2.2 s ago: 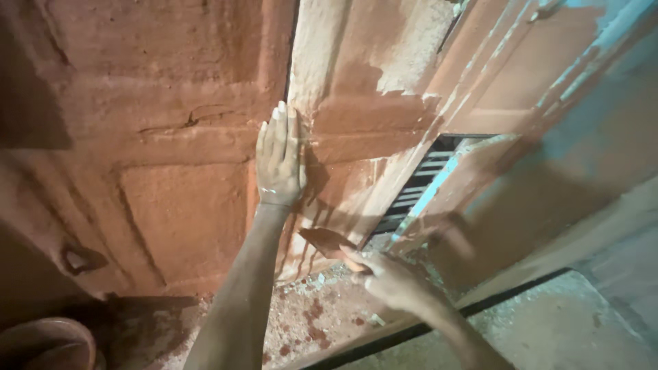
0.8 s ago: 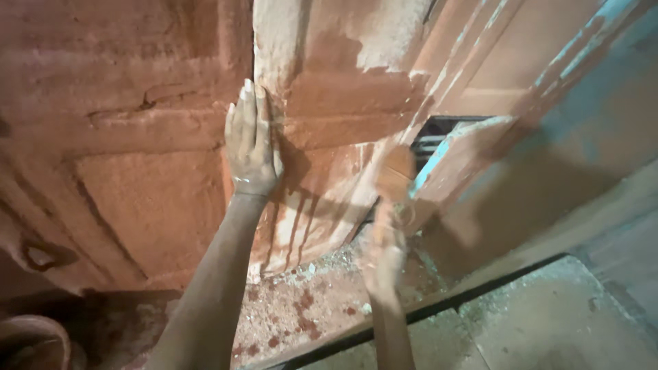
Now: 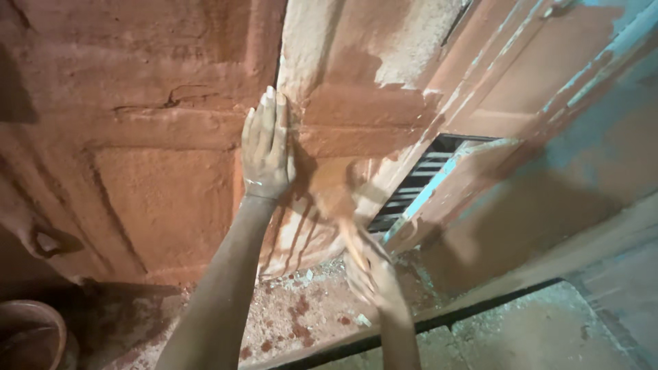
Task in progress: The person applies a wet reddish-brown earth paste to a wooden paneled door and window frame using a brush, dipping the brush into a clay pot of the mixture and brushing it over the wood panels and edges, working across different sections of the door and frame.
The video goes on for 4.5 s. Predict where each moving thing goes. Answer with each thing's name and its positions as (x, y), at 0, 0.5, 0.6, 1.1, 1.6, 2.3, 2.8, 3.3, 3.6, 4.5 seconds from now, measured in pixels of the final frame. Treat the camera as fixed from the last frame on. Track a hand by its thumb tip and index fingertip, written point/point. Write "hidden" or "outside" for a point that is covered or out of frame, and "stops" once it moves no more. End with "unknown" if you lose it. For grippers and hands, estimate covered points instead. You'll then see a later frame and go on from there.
wide paintbrush: (339, 208) (350, 203) (317, 211) (364, 153) (325, 216) (321, 221) (314, 230) (376, 200) (384, 212) (358, 217)
right hand: (366, 239)/(351, 224) (357, 244)/(351, 231) (344, 248)/(337, 232) (375, 212)/(383, 177) (338, 250)/(345, 232) (340, 260)/(352, 253) (324, 269)/(332, 257) (395, 247)/(395, 230) (375, 237)/(383, 234) (385, 265)/(380, 233)

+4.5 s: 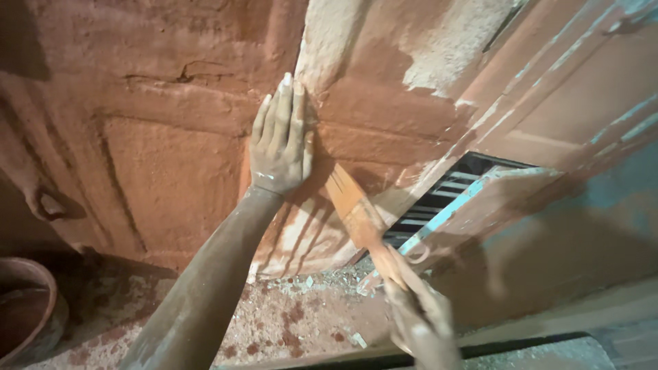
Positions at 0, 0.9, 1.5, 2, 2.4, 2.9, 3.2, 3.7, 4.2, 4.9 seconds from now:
wide paintbrush: (365, 228) (383, 257) (373, 228) (391, 210) (340, 223) (421, 226) (339, 230) (431, 213) (378, 254) (355, 282)
right hand: (387, 285)/(386, 249) (399, 307)/(403, 295) (370, 271)/(386, 252) (404, 250)/(417, 241) (363, 280)/(381, 257) (420, 266)/(434, 252) (349, 269)/(366, 261) (424, 263)/(438, 250) (377, 283)/(393, 269) (367, 303)/(370, 298)

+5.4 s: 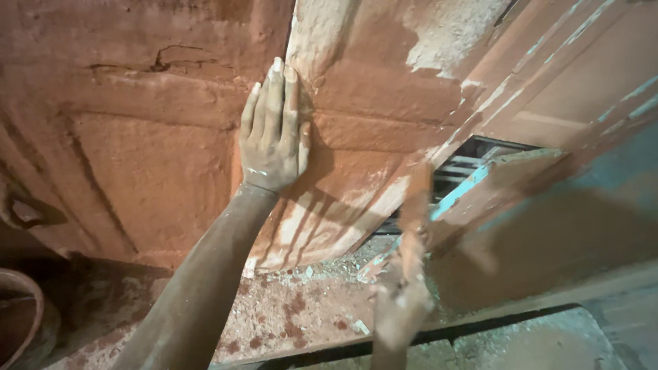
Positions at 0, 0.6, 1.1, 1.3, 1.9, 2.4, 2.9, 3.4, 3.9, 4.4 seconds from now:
wide paintbrush: (414, 216) (428, 209) (364, 218) (413, 216) (353, 232) (349, 157) (329, 196) (393, 225) (364, 128) (427, 135)
left hand: (303, 120)/(288, 75) (300, 119)/(286, 74) (301, 121)/(286, 76) (303, 119)/(288, 73) (296, 122)/(286, 79) (293, 117)/(282, 74) stops
right hand: (387, 258)/(398, 246) (409, 252)/(420, 244) (407, 269)/(404, 240) (411, 259)/(420, 233) (398, 298)/(386, 255) (396, 214)/(379, 188) (364, 273)/(355, 221) (403, 273)/(422, 247) (430, 159)/(404, 116) (493, 173)/(488, 148)

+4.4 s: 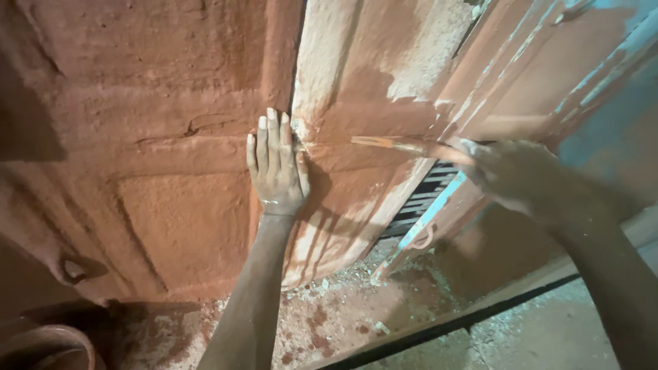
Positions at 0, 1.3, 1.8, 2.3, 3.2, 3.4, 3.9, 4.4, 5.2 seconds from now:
wide paintbrush: (413, 147) (309, 151) (329, 136) (399, 172) (387, 152) (346, 196) (357, 191) (332, 262) (329, 255)
partly painted wooden shutter: (370, 132) (365, 125) (371, 126) (365, 135) (346, 141) (362, 135) stops
left hand: (297, 150)/(283, 119) (321, 159)/(276, 120) (323, 155)/(259, 122) (293, 152)/(262, 121) (289, 152)/(258, 121) (288, 153)/(257, 121) (286, 153)/(255, 120) (288, 150)/(250, 120) (287, 149)/(247, 116)
right hand: (475, 172)/(467, 151) (362, 171)/(359, 153) (400, 181)/(413, 172) (455, 215)/(447, 191) (405, 227)/(409, 187) (371, 257)/(372, 225) (374, 243)/(380, 218) (346, 306)/(346, 277) (365, 282)/(362, 254)

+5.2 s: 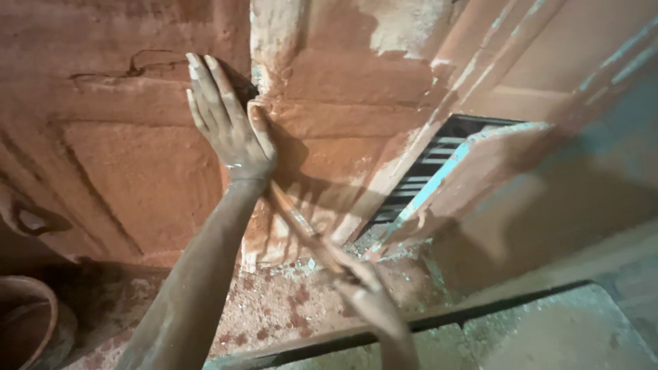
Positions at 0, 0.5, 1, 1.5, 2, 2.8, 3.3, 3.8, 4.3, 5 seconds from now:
wide paintbrush: (306, 231) (359, 201) (372, 198) (352, 237) (363, 196) (297, 260) (321, 228) (330, 213) (400, 233) (348, 240)
partly painted wooden shutter: (347, 98) (343, 100) (343, 102) (340, 102) (338, 101) (327, 94) (320, 95) (320, 97) (329, 99) (350, 107)
left hand: (252, 104)/(209, 62) (252, 104)/(210, 63) (251, 103)/(211, 63) (252, 104)/(212, 62) (253, 104)/(211, 63) (261, 104)/(219, 65) (262, 104)/(222, 65) (261, 104)/(222, 66) (259, 104)/(218, 64) (256, 177)/(224, 146)
right hand: (341, 263)/(342, 233) (374, 251)/(374, 224) (380, 235)/(385, 207) (366, 260)/(365, 238) (362, 259)/(375, 251) (302, 299)/(311, 298) (303, 283)/(310, 277) (314, 267)/(327, 253) (368, 269)/(366, 269) (344, 278)/(348, 255)

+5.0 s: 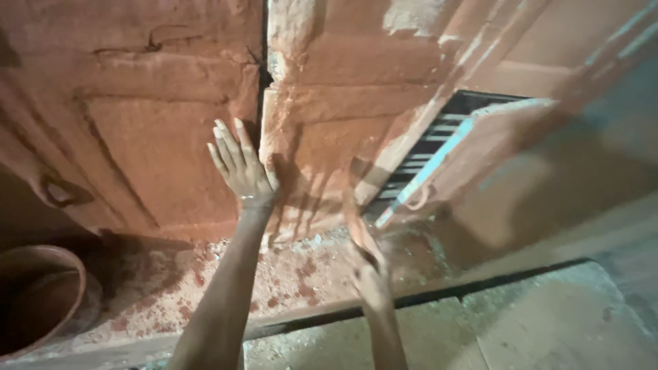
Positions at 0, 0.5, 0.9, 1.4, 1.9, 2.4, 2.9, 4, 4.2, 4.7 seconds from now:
wide paintbrush: (354, 214) (329, 198) (337, 203) (387, 209) (364, 204) (303, 314) (11, 315) (74, 302) (36, 299) (87, 323)
partly painted wooden shutter: (358, 82) (342, 60) (338, 67) (326, 67) (312, 61) (142, 131) outside stops
left hand: (266, 152)/(235, 122) (260, 142)/(233, 114) (261, 142)/(234, 113) (262, 144)/(235, 114) (265, 144)/(238, 114) (281, 172)/(265, 133) outside (19, 341)/outside (16, 344)/outside outside
right hand: (350, 248)/(354, 228) (355, 246)/(350, 234) (334, 245)/(335, 235) (363, 243)/(366, 234) (360, 254)/(359, 250) (283, 321)/(292, 304) (40, 347)/(44, 325) (82, 310)/(90, 306) (41, 308)/(54, 304) (110, 357)/(129, 334)

